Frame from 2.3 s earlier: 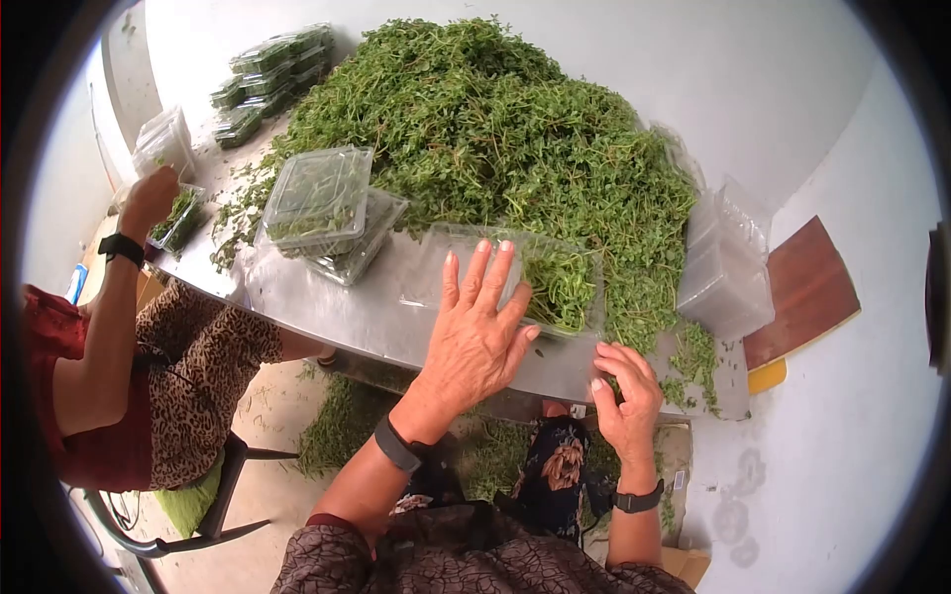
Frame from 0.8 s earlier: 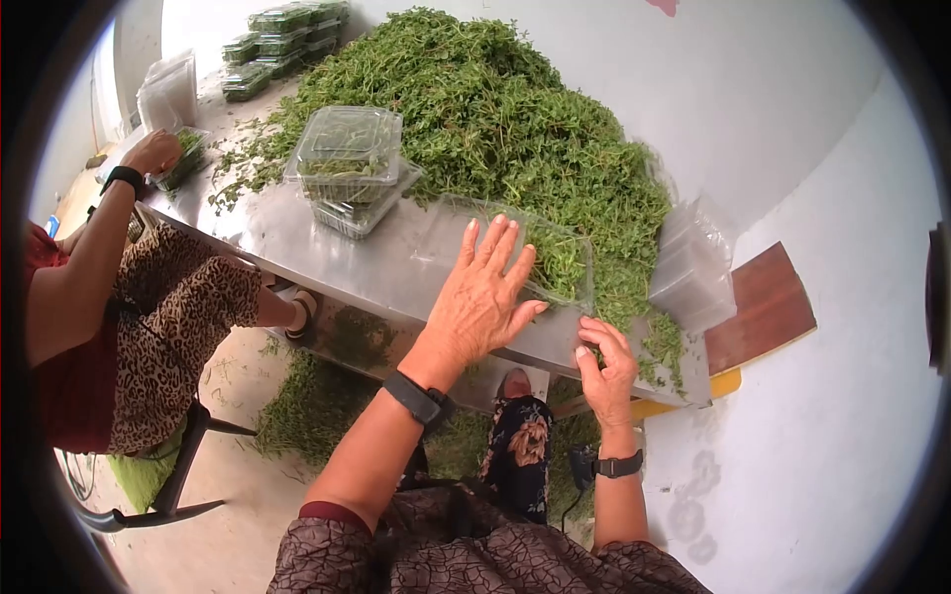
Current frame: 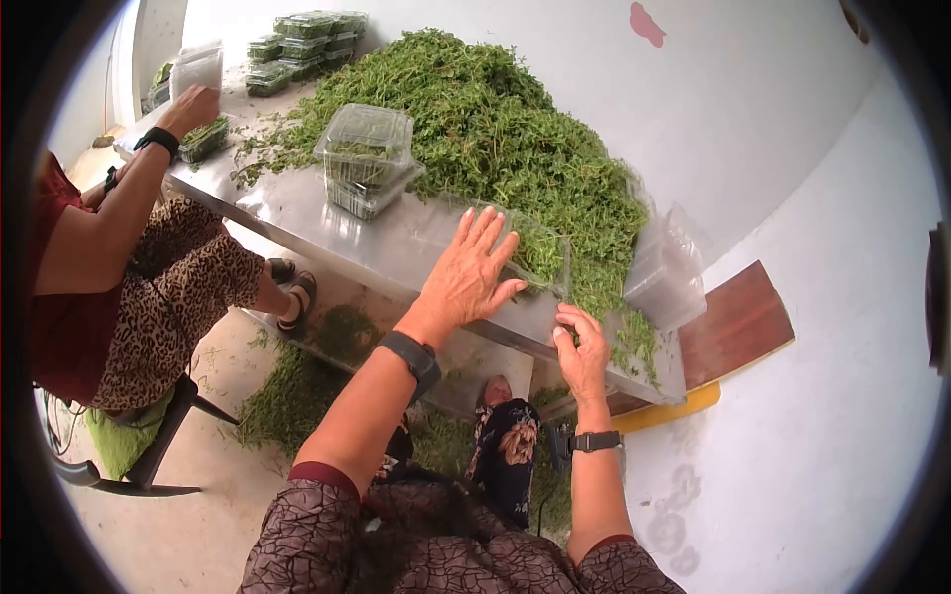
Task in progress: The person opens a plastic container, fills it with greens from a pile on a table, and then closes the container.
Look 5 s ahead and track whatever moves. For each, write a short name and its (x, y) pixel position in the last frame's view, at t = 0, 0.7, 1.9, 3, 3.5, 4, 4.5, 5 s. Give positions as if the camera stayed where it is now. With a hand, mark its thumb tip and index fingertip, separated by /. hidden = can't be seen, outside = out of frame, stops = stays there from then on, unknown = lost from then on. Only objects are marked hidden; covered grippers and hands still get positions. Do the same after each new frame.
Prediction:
clear plastic clamshell container: (508, 249) (508, 249) (508, 249) (508, 249) (508, 249) (508, 249) (493, 235) (490, 243)
right hand: (557, 333)/(560, 319) (559, 329)/(559, 317) (557, 326)/(559, 317) (557, 334)/(559, 318) (590, 290)/(591, 273) (566, 245)/(565, 230) (563, 247)/(566, 249) (556, 247)/(559, 244)

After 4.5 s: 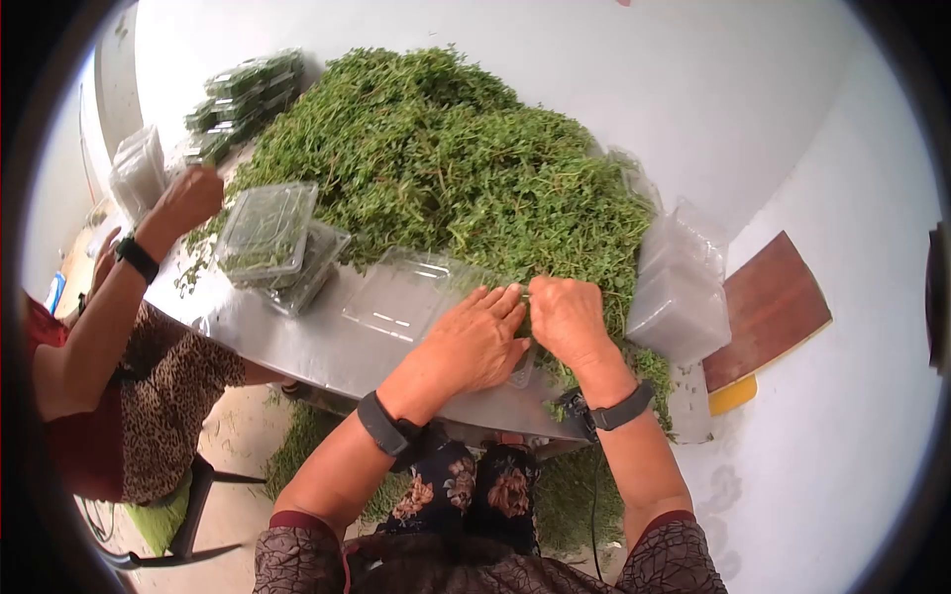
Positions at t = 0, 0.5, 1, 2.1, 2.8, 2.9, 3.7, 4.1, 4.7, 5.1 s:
long-stemmed sprig of greens: hidden hidden hidden hidden hidden hidden (556, 302) (535, 321) (573, 382) (574, 431)
left hand: (521, 344)/(522, 300) (512, 348)/(508, 315) (513, 347)/(510, 314) (511, 347)/(508, 312) (511, 348)/(508, 316) (511, 348)/(508, 316) (505, 339)/(508, 311) (477, 293)/(483, 263) (521, 427)/(532, 409) (535, 463)/(539, 459)
right hand: (536, 298)/(540, 298) (526, 299)/(529, 295) (579, 325)/(586, 332) (606, 231)/(607, 218) (554, 286)/(557, 258) (564, 280)/(563, 271) (566, 268)/(566, 271) (549, 291)/(539, 294) (573, 379)/(568, 366) (582, 438)/(577, 430)

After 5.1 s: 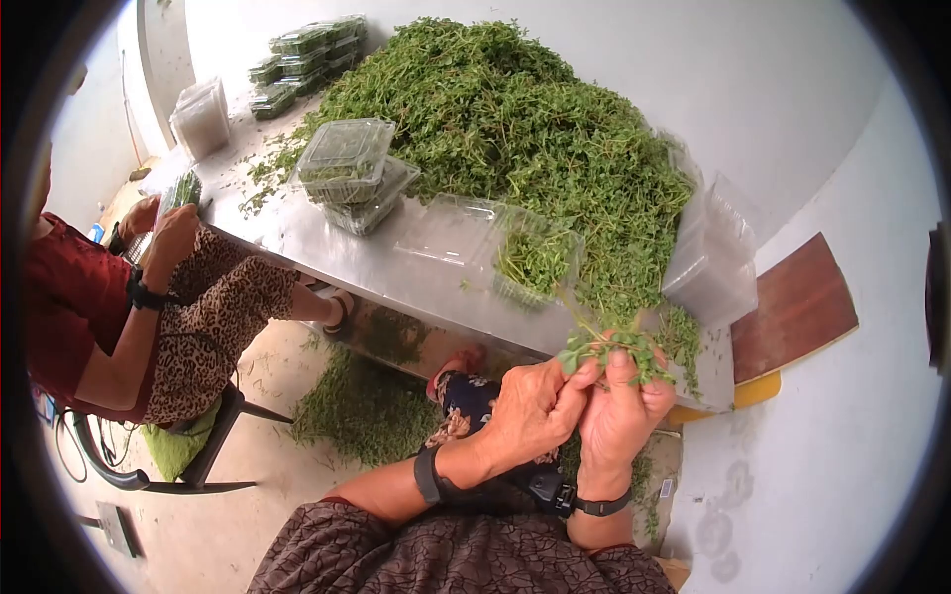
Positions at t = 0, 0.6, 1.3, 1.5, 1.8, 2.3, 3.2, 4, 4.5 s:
long-stemmed sprig of greens: (612, 346) (615, 270) hidden hidden hidden hidden hidden hidden hidden
leafy sprig of greens: hidden hidden hidden hidden hidden hidden (643, 195) (551, 244) (545, 249)
left hand: (574, 377)/(577, 376) (510, 331)/(526, 346) (466, 290)/(485, 290) (491, 245)/(509, 234) (553, 247)/(581, 235) (564, 291)/(548, 281) (563, 282)/(544, 282) (535, 273)/(517, 273) (498, 273)/(520, 251)
right hand: (619, 349)/(615, 342) (611, 266)/(604, 260) (586, 285)/(580, 255) (598, 313)/(594, 294) (601, 332)/(596, 318) (635, 265)/(638, 249) (642, 205)/(641, 206) (571, 239)/(563, 242) (577, 293)/(582, 268)

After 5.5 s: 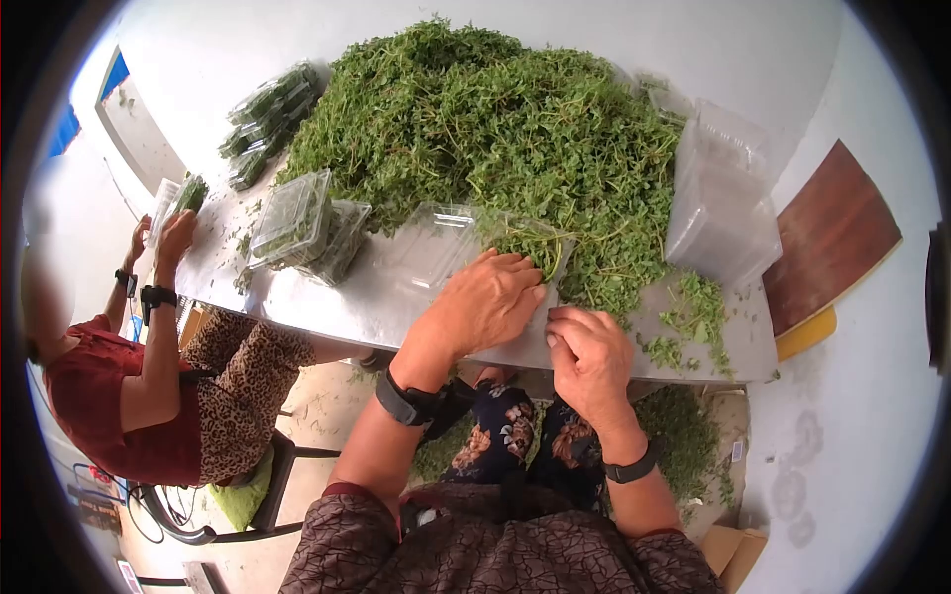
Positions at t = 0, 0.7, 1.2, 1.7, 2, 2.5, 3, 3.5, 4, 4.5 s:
left hand: (536, 296)/(533, 281) (485, 341)/(478, 283) (480, 310)/(492, 295) (485, 292)/(502, 291) (516, 278)/(520, 271) (524, 270)/(526, 253) (523, 275)/(522, 265) (537, 290)/(544, 275) (542, 291)/(544, 282) (544, 291)/(547, 282)
right hand: (557, 339)/(554, 328) (557, 343)/(552, 332) (559, 341)/(554, 331) (558, 341)/(553, 331) (557, 342)/(552, 332) (557, 343)/(553, 331) (557, 342)/(553, 330) (568, 328)/(564, 317) (564, 269)/(553, 248) (565, 265)/(567, 268)

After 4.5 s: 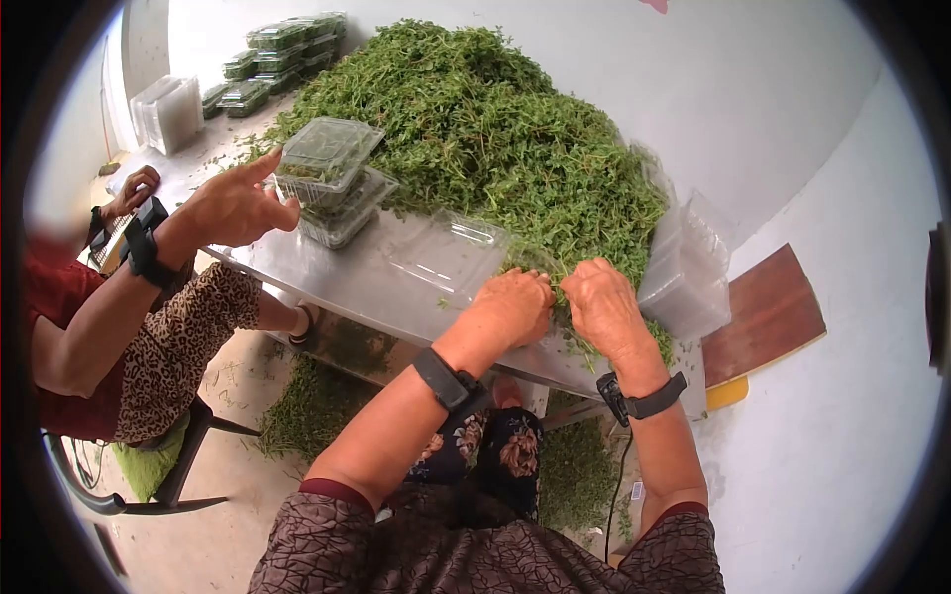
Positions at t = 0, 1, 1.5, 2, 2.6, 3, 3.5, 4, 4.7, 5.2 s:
left hand: (544, 309)/(542, 302) (543, 309)/(542, 306) (544, 309)/(543, 301) (544, 307)/(544, 298) (546, 292)/(540, 279) (533, 304)/(525, 293) (526, 304)/(526, 289) (554, 307)/(553, 284) (472, 306)/(476, 259) (463, 302)/(463, 257)
right hand: (574, 291)/(574, 294) (564, 291)/(556, 282) (552, 267)/(536, 253) (531, 265)/(523, 262) (543, 252)/(534, 255) (584, 293)/(580, 275) (547, 306)/(548, 306) (564, 311)/(560, 310) (589, 251)/(583, 219) (558, 246)/(543, 216)

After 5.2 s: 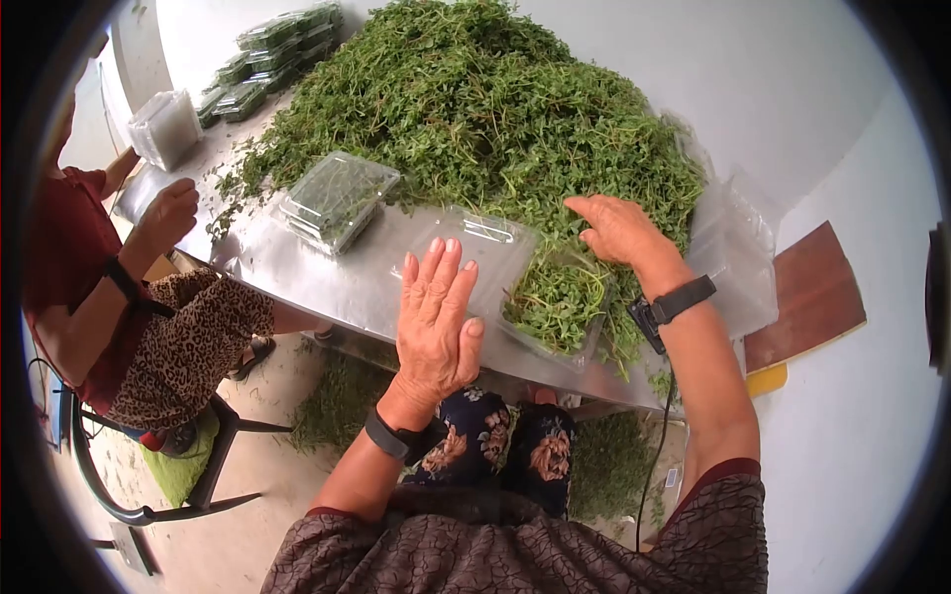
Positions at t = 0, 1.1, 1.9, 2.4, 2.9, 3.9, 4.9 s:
small sprig of greens: hidden hidden (629, 206) (559, 282) hidden hidden hidden
left hand: (473, 313)/(471, 261) (482, 312)/(480, 281) stops
right hand: (587, 234)/(568, 200) (606, 252)/(598, 220) (638, 217)/(626, 197) (601, 269)/(580, 247) (635, 267)/(624, 235) (594, 225)/(596, 200) (623, 258)/(629, 253)

